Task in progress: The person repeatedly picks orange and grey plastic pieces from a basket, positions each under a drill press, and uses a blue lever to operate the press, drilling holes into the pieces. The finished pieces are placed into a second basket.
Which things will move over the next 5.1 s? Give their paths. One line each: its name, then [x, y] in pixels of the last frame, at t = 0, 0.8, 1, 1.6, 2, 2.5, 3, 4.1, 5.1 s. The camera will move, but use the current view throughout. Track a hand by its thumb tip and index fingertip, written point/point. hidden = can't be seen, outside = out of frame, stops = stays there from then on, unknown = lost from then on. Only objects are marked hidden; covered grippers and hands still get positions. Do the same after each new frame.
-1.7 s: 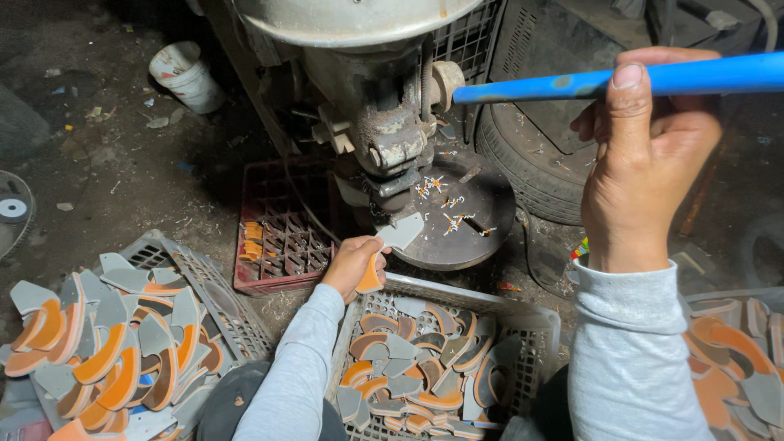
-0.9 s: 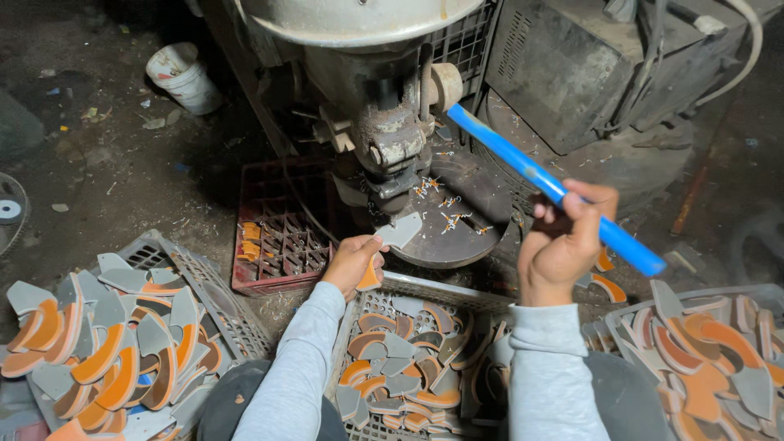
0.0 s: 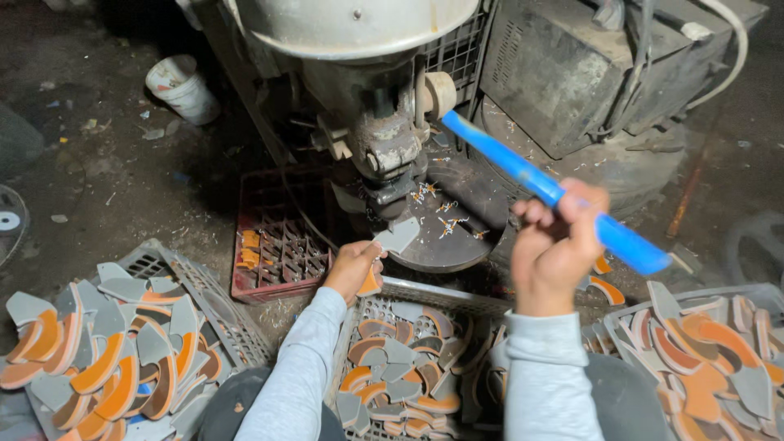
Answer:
blue press lever: [554, 192] [599, 45] [608, 59] [605, 100] [587, 171] [505, 198] [552, 38] [604, 97] [659, 105]
curved orange and grey plastic piece: [381, 254] [378, 247] [376, 246] [376, 246] [378, 247] [383, 250] [386, 269] [100, 342] [124, 338]
left hand: [377, 239]/[384, 251] [372, 233]/[380, 247] [372, 232]/[378, 246] [373, 232]/[379, 247] [374, 233]/[380, 248] [378, 235]/[383, 248] [388, 255]/[390, 269] [129, 326]/[96, 317] [394, 360]/[397, 337]
right hand: [575, 199]/[571, 192] [609, 23]/[616, 33] [607, 38]/[612, 49] [603, 83]/[603, 97] [594, 167]/[598, 163] [533, 227]/[531, 216] outside/[625, 16] [613, 98]/[618, 92] [618, 103]/[621, 93]

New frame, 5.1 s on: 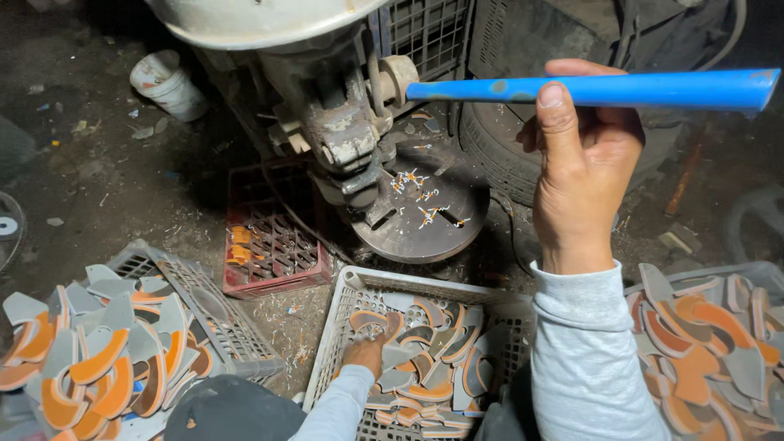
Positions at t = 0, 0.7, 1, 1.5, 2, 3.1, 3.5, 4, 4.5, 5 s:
blue press lever: [590, 91] [578, 85] [548, 10] [514, 64] [518, 75] [518, 88] [522, 95] [537, 165] [469, 188] [530, 34]
curved brown and grey plastic piece: [372, 343] [341, 268] stops
left hand: [381, 355]/[384, 332] [344, 258]/[354, 257] [340, 252]/[352, 250] [338, 251]/[350, 239] [337, 250]/[349, 239] [337, 249]/[350, 239] [336, 248]/[348, 238] [339, 247]/[352, 252] [341, 249]/[352, 257] [340, 251]/[346, 255]
right hand: [546, 91]/[555, 79] [537, 81]/[546, 72] [518, 7]/[528, 10] [524, 61]/[536, 59] [525, 73]/[543, 70] [534, 88]/[548, 88] [537, 93]/[548, 96] [544, 167]/[546, 161] [495, 219]/[497, 205] [543, 17]/[542, 33]

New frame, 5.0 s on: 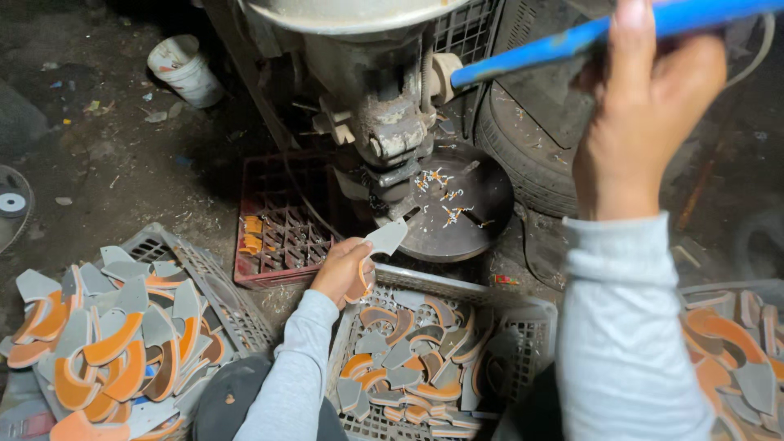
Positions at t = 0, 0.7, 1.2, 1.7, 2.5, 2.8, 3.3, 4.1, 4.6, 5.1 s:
blue press lever: [612, 33] [604, 47] [593, 74] [593, 79] [607, 144] [527, 185] [566, 178] [653, 14] [639, 68] [640, 86]
curved brown and grey plastic piece: [369, 256] [371, 242] [371, 237] [370, 238] [375, 242] [378, 242] [376, 243] [377, 226] [382, 224] [385, 227]
left hand: [367, 245]/[373, 250] [378, 240]/[385, 243] [380, 239]/[386, 243] [379, 238]/[387, 240] [381, 236]/[387, 244] [381, 236]/[388, 240] [380, 236]/[386, 237] [373, 228]/[380, 234] stops
right hand: [631, 17]/[624, 33] [607, 32]/[612, 39] [606, 69]/[614, 70] [608, 74]/[616, 78] [610, 133]/[607, 139] [555, 207]/[557, 197] [588, 180]/[584, 174] [611, 6]/[615, 18] [617, 55]/[625, 65] [618, 74]/[623, 79]

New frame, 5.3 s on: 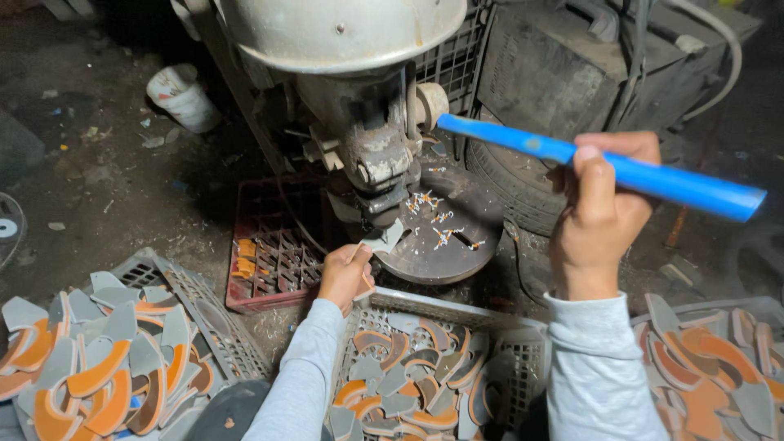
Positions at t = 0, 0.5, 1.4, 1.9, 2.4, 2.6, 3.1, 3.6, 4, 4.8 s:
blue press lever: [598, 163] [493, 211] [598, 98] [603, 127] [620, 137] [633, 139] [625, 143] [637, 143] [630, 139] [631, 115]
curved brown and grey plastic piece: [370, 255] [369, 257] [376, 322] [106, 337] [134, 358] stops
curved orange and grey plastic piece: [363, 386] [363, 386] [363, 386] [363, 386] hidden hidden hidden hidden hidden [411, 326]
left hand: [367, 249]/[373, 255] [368, 252]/[373, 256] [373, 329]/[377, 328] [117, 350]/[98, 345] [378, 383]/[376, 374] [372, 394]/[371, 387] [368, 418]/[367, 403] [383, 406]/[382, 396] [396, 396]/[406, 387] [413, 341]/[419, 319]
right hand: [588, 149]/[590, 155] [518, 239]/[517, 227] [583, 84]/[590, 93] [597, 120]/[601, 125] [607, 127]/[608, 131] [604, 131]/[607, 133] [600, 135]/[600, 134] [606, 130]/[609, 131] [600, 129]/[603, 131] [599, 105]/[601, 106]

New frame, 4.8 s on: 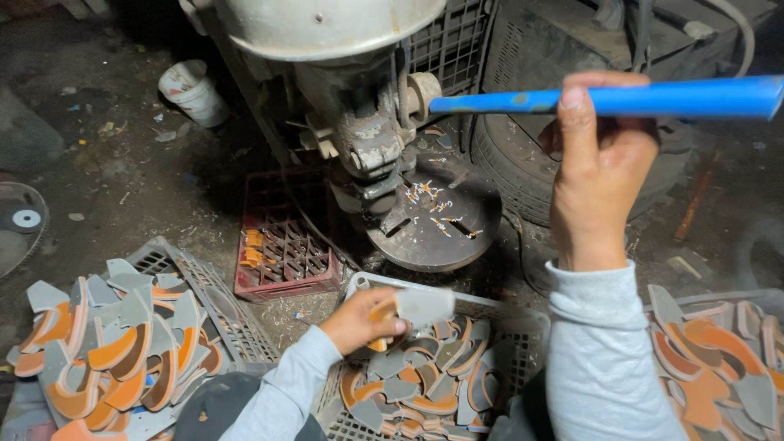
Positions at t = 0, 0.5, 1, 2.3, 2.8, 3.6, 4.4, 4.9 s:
blue press lever: [603, 102] [527, 16] [516, 26] [552, 103] [535, 196] [573, 151] [550, 56] [555, 89]
curved orange and grey plastic piece: [399, 312] [356, 276] [346, 269] [349, 268] [350, 269] [355, 265] [365, 258] [366, 258]
left hand: [403, 327]/[411, 307] [360, 267]/[368, 263] [357, 259]/[364, 253] [361, 258]/[367, 253] [360, 258]/[368, 263] [362, 255]/[367, 261] [369, 247]/[377, 259] [369, 247]/[377, 258]
right hand: [570, 92]/[576, 93] outside outside [570, 92]/[579, 100] [557, 203]/[560, 195] [571, 149]/[572, 149] [554, 35]/[565, 47] [556, 76]/[566, 86]

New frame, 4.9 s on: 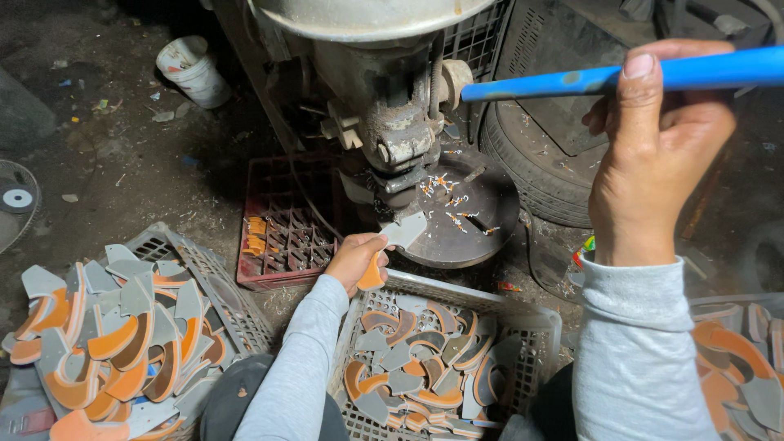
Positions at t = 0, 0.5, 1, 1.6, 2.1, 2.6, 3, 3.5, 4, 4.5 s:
blue press lever: [627, 78] [630, 152] [517, 194] [600, 3] [587, 28] [626, 87] [624, 101] [557, 192] [569, 193] [600, 29]
curved orange and grey plastic piece: [383, 249] [384, 248] [385, 247] [386, 241] [382, 239] [382, 241] [382, 241] [383, 240] [388, 237] [380, 306]
left hand: [384, 237]/[392, 249] [386, 238]/[394, 250] [386, 235]/[393, 249] [384, 230]/[388, 238] [381, 227]/[386, 240] [381, 227]/[385, 241] [380, 226]/[386, 240] [381, 227]/[386, 242] [385, 227]/[389, 241] [384, 302]/[383, 305]
right hand: [634, 64]/[638, 76] [619, 143]/[619, 146] [542, 219]/[541, 208] outside outside/[636, 19] [636, 75]/[635, 80] [632, 92]/[636, 94] [584, 209]/[589, 201] [597, 209]/[598, 201] outside/[635, 10]

